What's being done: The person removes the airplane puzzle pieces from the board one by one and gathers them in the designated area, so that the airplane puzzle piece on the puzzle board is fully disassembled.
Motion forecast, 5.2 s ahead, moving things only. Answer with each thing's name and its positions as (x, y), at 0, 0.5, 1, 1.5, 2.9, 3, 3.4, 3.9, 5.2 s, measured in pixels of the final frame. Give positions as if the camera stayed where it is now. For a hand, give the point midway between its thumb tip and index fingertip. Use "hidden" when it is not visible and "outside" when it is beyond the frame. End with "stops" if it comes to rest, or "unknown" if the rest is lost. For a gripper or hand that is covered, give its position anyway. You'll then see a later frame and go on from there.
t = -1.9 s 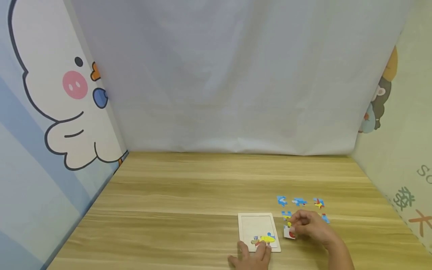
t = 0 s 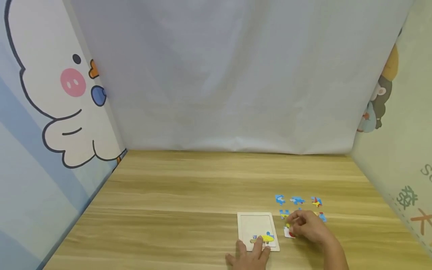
yellow, red and white airplane body puzzle piece: (255, 240) (255, 240) (255, 240) (255, 240) (257, 240) (257, 240) (255, 236) (257, 231) (272, 228)
left hand: (265, 255) (274, 256) (272, 255) (272, 258) stops
right hand: (282, 221) (275, 214) (269, 213) (256, 215) (253, 232) (253, 233) (253, 229) (252, 224) (265, 220)

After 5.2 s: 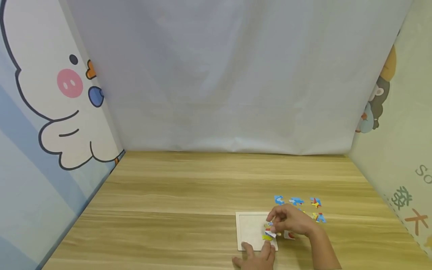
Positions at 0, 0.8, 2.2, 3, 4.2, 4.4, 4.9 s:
yellow, red and white airplane body puzzle piece: (269, 229) (287, 232) (307, 232) hidden (307, 232) stops
left hand: (270, 260) (271, 256) (269, 253) (259, 241) unknown
right hand: (263, 220) (280, 219) (299, 225) (281, 220) (263, 228) (262, 230) (262, 232)

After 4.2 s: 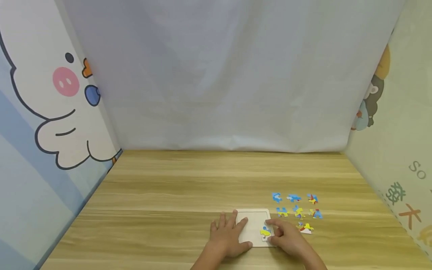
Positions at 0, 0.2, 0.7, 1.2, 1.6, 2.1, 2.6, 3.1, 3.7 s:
yellow and blue airplane wing puzzle piece: (266, 233) (266, 233) (266, 235) (265, 234) (271, 228) (282, 228) (297, 228) (310, 228) (321, 230)
right hand: (261, 225) (260, 227) (261, 229) (261, 225) (265, 220) (275, 219) (289, 217) (301, 218) (312, 219)

